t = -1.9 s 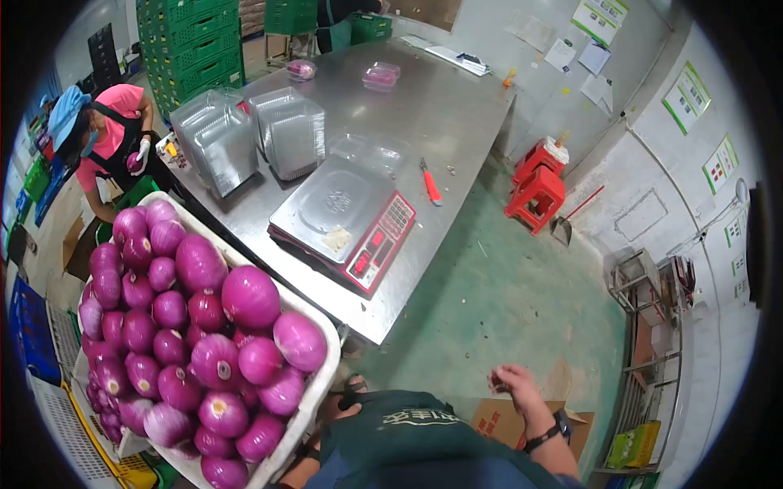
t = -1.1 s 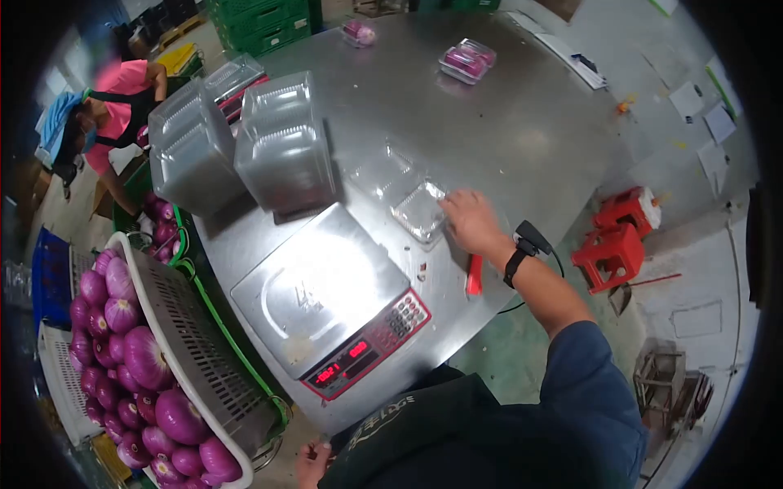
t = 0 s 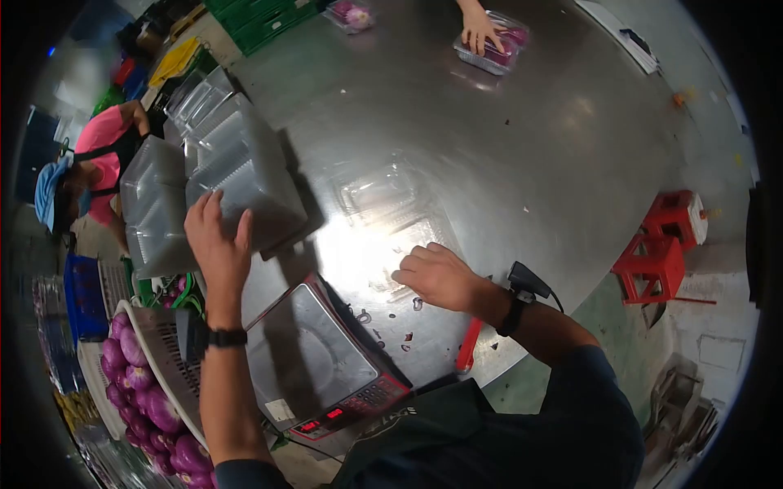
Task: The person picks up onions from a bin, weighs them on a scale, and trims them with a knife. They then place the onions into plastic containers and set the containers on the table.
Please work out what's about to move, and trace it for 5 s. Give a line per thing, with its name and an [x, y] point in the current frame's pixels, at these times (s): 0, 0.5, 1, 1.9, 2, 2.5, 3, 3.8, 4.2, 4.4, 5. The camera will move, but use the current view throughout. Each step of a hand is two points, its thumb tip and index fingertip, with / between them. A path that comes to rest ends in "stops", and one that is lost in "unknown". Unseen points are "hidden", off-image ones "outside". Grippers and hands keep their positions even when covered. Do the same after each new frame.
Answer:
clear plastic clamshell container: [223, 156] [308, 301] [267, 395] [245, 423] [245, 422] [250, 417] [248, 408] [249, 414] [244, 403] [241, 394] [241, 384]
left hand: [251, 215]/[227, 196] [310, 385]/[300, 386] [273, 478]/[266, 474] outside/[252, 484] outside/[252, 484] outside/[256, 478] [273, 487]/[257, 476] outside/[257, 480] [270, 485]/[258, 476] [271, 479]/[258, 472] [276, 472]/[264, 467]
right hand: [413, 291]/[407, 285] [407, 399]/[409, 383] [387, 458]/[378, 437] [362, 486]/[357, 486] [362, 484]/[356, 484] [365, 477]/[357, 477] [360, 468]/[356, 470] [361, 451]/[355, 454] [351, 451]/[349, 456] [348, 449]/[348, 455] [349, 445]/[348, 447]

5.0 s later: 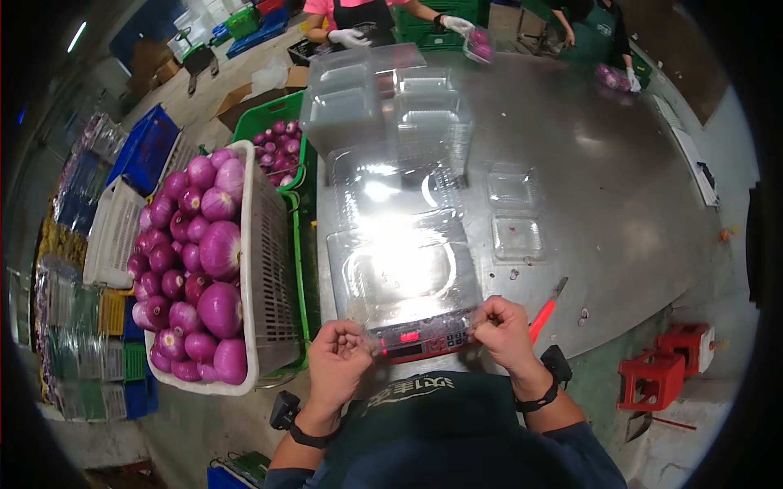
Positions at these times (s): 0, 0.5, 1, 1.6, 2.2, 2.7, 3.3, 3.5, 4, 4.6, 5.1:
clear plastic clamshell container: [514, 211] [514, 211] [514, 211] [514, 211] [514, 211] [514, 211] [525, 218] [546, 205] [530, 189] [416, 298] [419, 287]
clear plastic clamshell container: [399, 232] [393, 246] [391, 248] [372, 266] [375, 282] [370, 285] [397, 289] [395, 287] [401, 288] [399, 283] [423, 287]
left hand: [365, 344]/[359, 330] [361, 338]/[350, 326] [326, 270]/[333, 260] [288, 238]/[294, 226] [274, 263]/[279, 255] [256, 269]/[273, 262] [293, 266]/[304, 251] [291, 266]/[298, 245] [318, 250]/[327, 235] [326, 253]/[349, 252] [375, 269]/[361, 260]
right hand: [473, 326]/[475, 325] [458, 318]/[461, 318] [465, 315]/[468, 313] [472, 340]/[475, 336] [476, 346]/[474, 343] [517, 284]/[517, 283] [566, 252]/[560, 252] [578, 256]/[574, 256] [587, 269]/[585, 268] [494, 333]/[493, 340] [485, 328]/[483, 318]

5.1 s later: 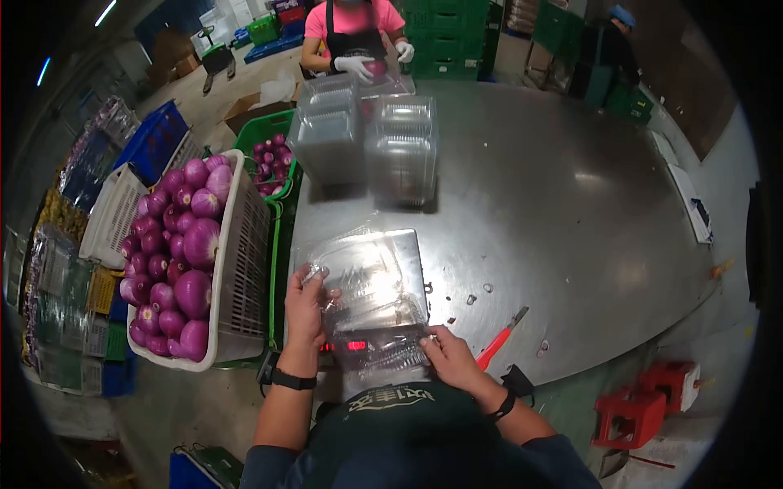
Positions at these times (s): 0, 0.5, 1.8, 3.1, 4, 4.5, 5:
clear plastic clamshell container: [371, 300] [392, 132] [399, 127] [285, 291] [295, 277] [343, 273] [322, 281]
clear plastic clamshell container: [365, 297] [386, 133] hidden hidden hidden hidden hidden
peeled red onion: [193, 293] [193, 293] [193, 293] [180, 293] [267, 324] [356, 286] [317, 292]
left hand: [321, 275]/[314, 266] [212, 302]/[218, 293] [188, 335]/[177, 332] [194, 306]/[172, 281] [236, 315]/[272, 312] [317, 316]/[310, 310] [299, 312]/[296, 308]
right hand: [422, 343]/[424, 334] [444, 159]/[436, 169] [392, 158]/[408, 154] [267, 344]/[266, 323] [276, 342]/[280, 289] [380, 268]/[357, 269] [334, 299]/[350, 262]

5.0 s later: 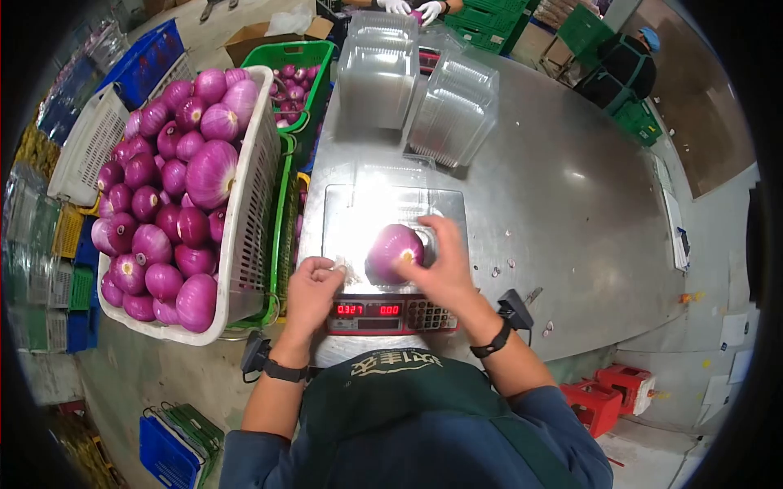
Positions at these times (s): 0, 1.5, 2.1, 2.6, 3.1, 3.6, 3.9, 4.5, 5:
clear plastic clamshell container: [389, 238] [395, 261] [432, 255] [544, 270] [630, 165] stops
clear plastic clamshell container: hidden hidden hidden hidden hidden [477, 84] [458, 94] [380, 223] [393, 230]
peeled red onion: [396, 253] [394, 258] [421, 259] [544, 262] [631, 164] stops
left hand: [340, 271]/[333, 266] [344, 283]/[340, 282] [413, 263]/[388, 243] [484, 281]/[467, 260] [354, 274]/[339, 264] [256, 318]/[245, 311] [198, 321]/[189, 314] [212, 183]/[180, 165] [220, 169]/[180, 156]
right hand: [400, 262]/[425, 220] [432, 294]/[437, 274] [461, 278]/[468, 262] [562, 264]/[546, 264] [554, 150]/[555, 148] [458, 104]/[461, 112] [475, 93]/[474, 104] [386, 303]/[392, 290] [402, 296]/[407, 281]

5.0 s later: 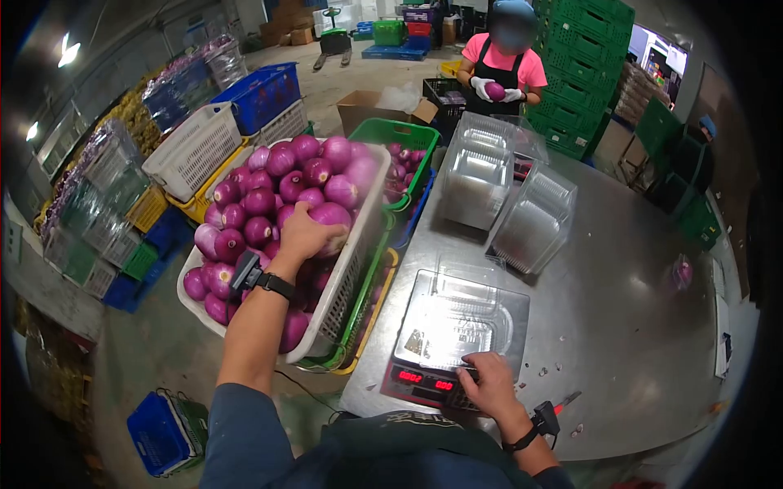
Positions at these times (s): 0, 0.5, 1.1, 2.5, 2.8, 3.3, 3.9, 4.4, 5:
large peeled red onion: [328, 227] [348, 257] [510, 340] [487, 362] [488, 362] [467, 361] [440, 358] [447, 366] [417, 294]
red utility knife: [562, 406] [562, 406] [562, 406] [562, 406] [562, 406] [562, 406] [562, 406] [552, 409] [550, 395]
left hand: [339, 231]/[304, 206] [312, 240]/[340, 230] [432, 342]/[420, 325] [477, 372]/[485, 327] [476, 373]/[486, 325] [460, 379]/[463, 323] [400, 326]/[450, 327] [414, 341]/[461, 337] [379, 280]/[425, 267]
right hand: [461, 372]/[469, 361] [426, 358]/[452, 305] [551, 344]/[512, 321] [539, 349]/[483, 335] [537, 349]/[482, 333] [512, 340]/[469, 335] [532, 372]/[543, 364] [542, 413]/[556, 413] [546, 401]/[545, 395]

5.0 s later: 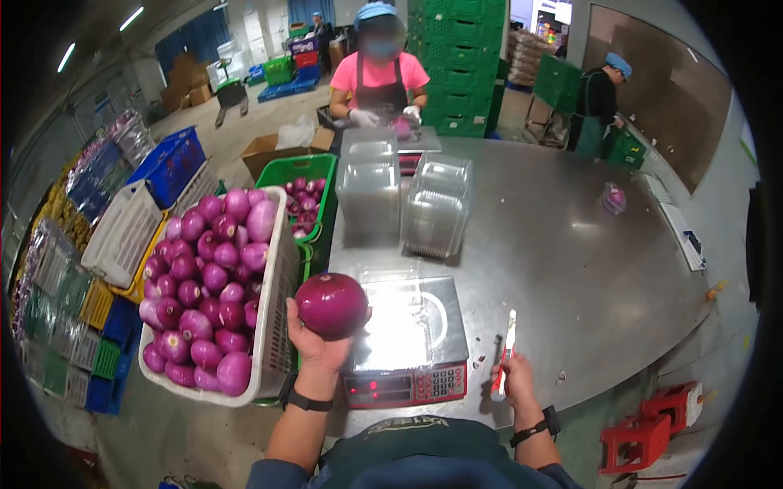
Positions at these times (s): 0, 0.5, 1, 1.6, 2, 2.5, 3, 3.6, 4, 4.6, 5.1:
large peeled red onion: [332, 306] [320, 288] [319, 284] [317, 270] [315, 280] [351, 342] [368, 380] [374, 390] [375, 394] stops
red utility knife: [505, 356] [506, 355] [500, 359] [500, 362] [500, 350] [443, 365] [405, 397] [410, 405] [410, 408] [417, 409] [413, 416]
left hand: [286, 301]/[326, 279] [279, 285]/[317, 267] [281, 280]/[312, 268] [281, 262]/[309, 255] [277, 272]/[310, 259] [304, 338]/[345, 316] [319, 379]/[366, 357] [338, 393]/[371, 369] [343, 400]/[372, 369] [355, 404]/[373, 366] [354, 405]/[370, 368]
right hand: [506, 363]/[503, 358] [505, 361]/[501, 359] [501, 362]/[497, 360] [498, 366]/[496, 366] [497, 360]/[493, 365] [436, 377]/[435, 362] [417, 396]/[404, 360] [423, 404]/[410, 365] [425, 407]/[411, 369] [430, 409]/[415, 373] [425, 412]/[413, 375]

